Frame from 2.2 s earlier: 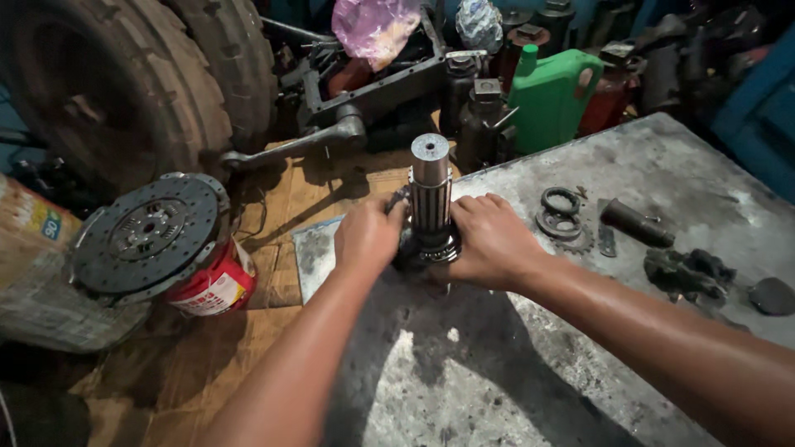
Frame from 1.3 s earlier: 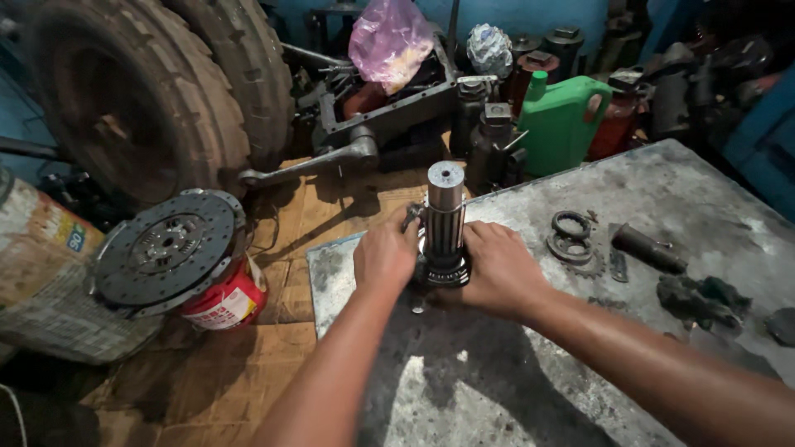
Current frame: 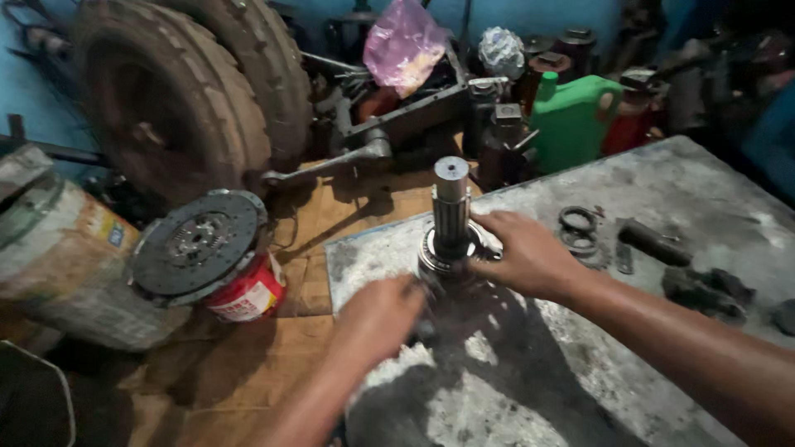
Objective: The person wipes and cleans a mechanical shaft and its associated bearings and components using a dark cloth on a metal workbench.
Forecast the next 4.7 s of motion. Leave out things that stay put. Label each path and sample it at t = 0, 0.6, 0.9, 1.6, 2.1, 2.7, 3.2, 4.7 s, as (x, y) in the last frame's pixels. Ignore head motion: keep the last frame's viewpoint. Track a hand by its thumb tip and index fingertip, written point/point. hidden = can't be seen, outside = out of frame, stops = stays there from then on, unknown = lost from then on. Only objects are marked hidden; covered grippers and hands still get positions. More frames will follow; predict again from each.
dark greasy cloth: (422, 310) (493, 235) (500, 238) (490, 271) (509, 227) (476, 260) (470, 256) (473, 228)
left hand: (425, 294)/(419, 297) (452, 257)/(466, 258) (444, 292)/(401, 230) (462, 297)/(406, 232) (467, 284)/(409, 226) (450, 261)/(431, 220) (445, 264)/(428, 216) (451, 222)/(431, 186)
right hand: (459, 270)/(468, 214) (505, 241)/(486, 200) (513, 251)/(506, 226) (510, 294)/(501, 263) (506, 242)/(502, 221) (499, 275)/(473, 240) (487, 281)/(474, 232) (479, 227)/(472, 217)

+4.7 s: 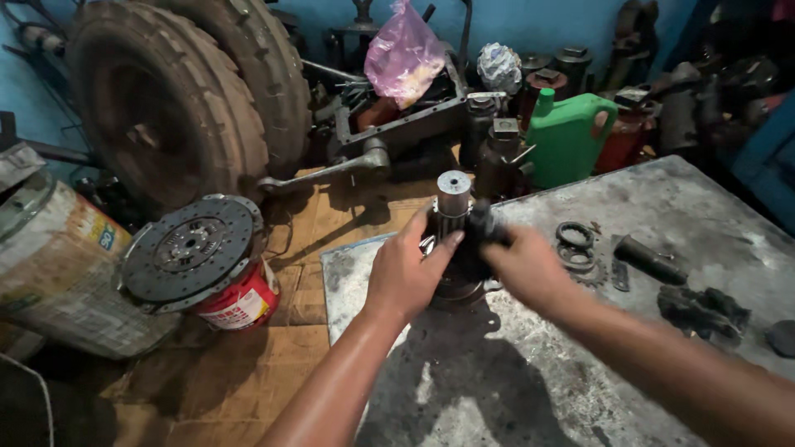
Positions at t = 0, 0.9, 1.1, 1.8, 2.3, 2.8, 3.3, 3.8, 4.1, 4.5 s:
splined metal shaft with bearing and flange: (452, 236) (458, 261) (457, 263) (457, 249) (456, 246) (455, 239) stops
dark greasy cloth: (477, 242) (455, 201) (460, 201) (492, 205) (485, 217) (486, 253) (490, 278) (487, 254) stops
left hand: (457, 235)/(437, 198) (457, 219)/(441, 175) (456, 220)/(438, 178) (458, 225)/(443, 187) (459, 234)/(443, 195) (463, 280)/(439, 227) (460, 300)/(428, 231) (474, 296)/(433, 245) (474, 300)/(432, 239) (467, 302)/(433, 242)
right hand: (483, 242)/(476, 231) (473, 215)/(459, 183) (475, 195)/(473, 178) (488, 221)/(481, 221) (493, 224)/(480, 210) (503, 259)/(503, 248) (505, 287)/(503, 272) (495, 255)/(497, 232) (492, 259)/(494, 232) (497, 268)/(493, 236)

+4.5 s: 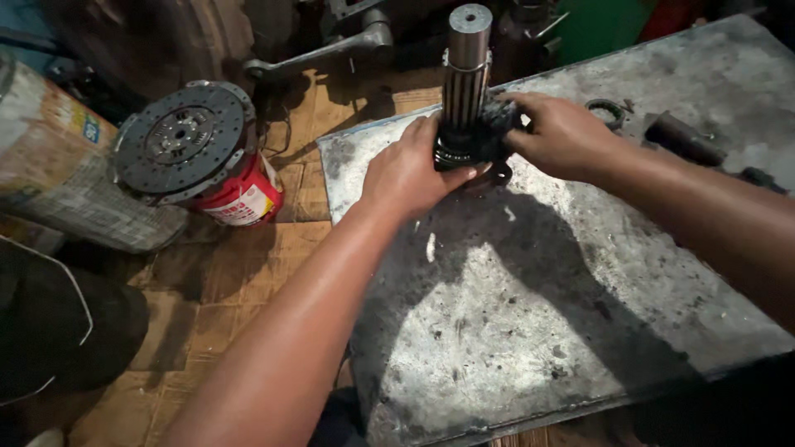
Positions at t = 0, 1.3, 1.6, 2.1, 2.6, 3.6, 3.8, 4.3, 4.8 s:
dark greasy cloth: (498, 125) (495, 131) (514, 122) (508, 128) (495, 129) (503, 151) (504, 126) (516, 141) (501, 139)
left hand: (473, 173)/(437, 108) (476, 175)/(429, 123) (484, 172)/(432, 116) (483, 171)/(433, 106) (482, 173)/(433, 110) (473, 173)/(435, 107) (481, 160)/(426, 109) (467, 194)/(424, 106) (475, 195)/(422, 113)
right hand: (508, 136)/(506, 101) (496, 151)/(507, 135) (516, 129)/(523, 102) (512, 141)/(509, 98) (502, 140)/(505, 107) (515, 177)/(513, 164) (515, 154)/(516, 134) (518, 151)/(517, 117) (503, 169)/(510, 148)

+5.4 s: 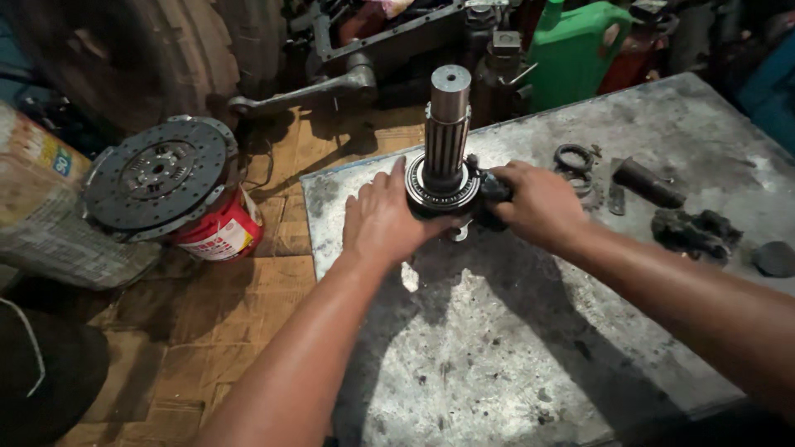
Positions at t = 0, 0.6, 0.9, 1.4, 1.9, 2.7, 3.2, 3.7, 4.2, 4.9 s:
dark greasy cloth: (492, 196) (498, 171) (491, 184) (487, 223) (486, 198) (496, 207) (499, 186) (458, 268) (506, 214) (496, 216)
left hand: (461, 225)/(394, 155) (453, 230)/(403, 170) (452, 228)/(404, 170) (454, 222)/(398, 165) (459, 222)/(402, 190) (446, 221)/(398, 164) (445, 230)/(409, 152) (446, 221)/(398, 174) (445, 223)/(398, 167) (442, 224)/(402, 166)
right hand: (496, 203)/(487, 173) (504, 177)/(501, 150) (501, 186)/(492, 162) (498, 221)/(495, 210) (490, 215)/(493, 194) (505, 210)/(496, 192) (508, 190)/(503, 168) (474, 265)/(465, 250) (502, 221)/(509, 206) (485, 204)/(487, 222)

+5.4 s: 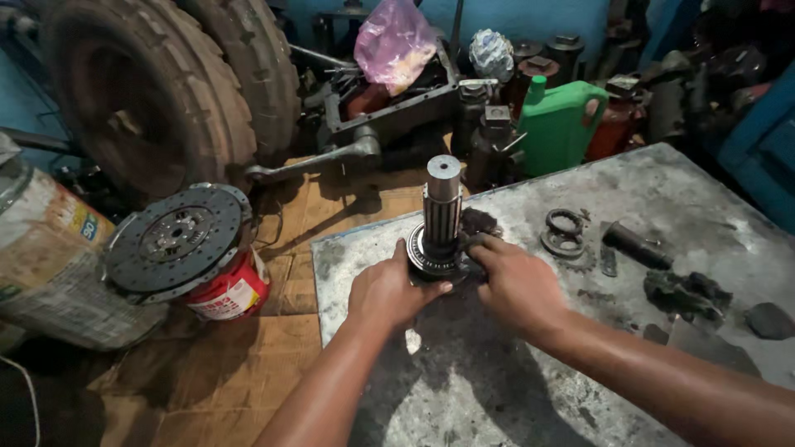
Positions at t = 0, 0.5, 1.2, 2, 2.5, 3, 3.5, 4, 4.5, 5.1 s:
splined metal shaft with bearing and flange: (441, 223) (442, 220) (443, 225) (446, 221) (446, 217) (447, 216) (452, 257) stops
dark greasy cloth: (477, 238) (436, 269) (522, 259) (537, 270) (537, 270) (537, 270) (525, 263) (551, 124) (410, 178) (425, 175)
flat metal blade: (607, 257) (607, 257) (607, 257) (607, 257) hidden hidden hidden (558, 73) (417, 114) (411, 115)
dark metal cylinder: (637, 246) (637, 246) (637, 246) (636, 245) (619, 238) (622, 236) (636, 241) stops
left hand: (448, 290)/(394, 239) (418, 299)/(397, 237) (444, 278)/(405, 234) (455, 268)/(422, 219) (457, 264)/(424, 218) (457, 259)/(424, 217) (457, 239)/(413, 188) (483, 178)/(446, 139) (391, 150)/(411, 142) (445, 169)/(449, 163)
right hand: (487, 282)/(478, 249) (457, 300)/(437, 271) (526, 263)/(512, 233) (634, 236)/(645, 231) (605, 269)/(628, 264) (615, 260)/(620, 263) (539, 284)/(535, 267) (594, 130)/(585, 128) (459, 171)/(440, 161) (453, 190)/(464, 161)

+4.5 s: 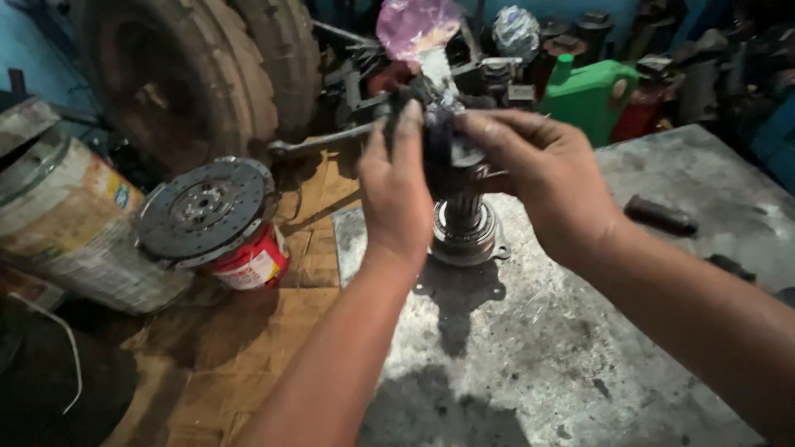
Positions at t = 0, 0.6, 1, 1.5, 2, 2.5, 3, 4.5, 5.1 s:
splined metal shaft with bearing and flange: (463, 211) (463, 211) (463, 211) (463, 211) (463, 211) (463, 211) (463, 211) (464, 189) (460, 193)
dark greasy cloth: (429, 130) (444, 131) (426, 125) (414, 119) (439, 123) (418, 126) (307, 129) (432, 313) (432, 313)
flat metal blade: (436, 72) (429, 77) (411, 76) (390, 64) (406, 71) (450, 175) (527, 76) (517, 196) (510, 195)
left hand: (409, 109)/(429, 105) (462, 132)/(467, 128) (437, 119)/(445, 129) (418, 113)/(429, 130) (430, 125)/(446, 123) (413, 106)/(418, 117) (312, 114)/(306, 125) (468, 254)/(420, 186) (481, 255)/(434, 193)
right hand: (477, 133)/(458, 124) (470, 155)/(481, 127) (465, 161)/(446, 129) (526, 99)/(522, 114) (465, 169)/(454, 172) (471, 189)/(458, 191) (547, 136)/(528, 138) (508, 206)/(505, 207) (500, 208)/(503, 210)

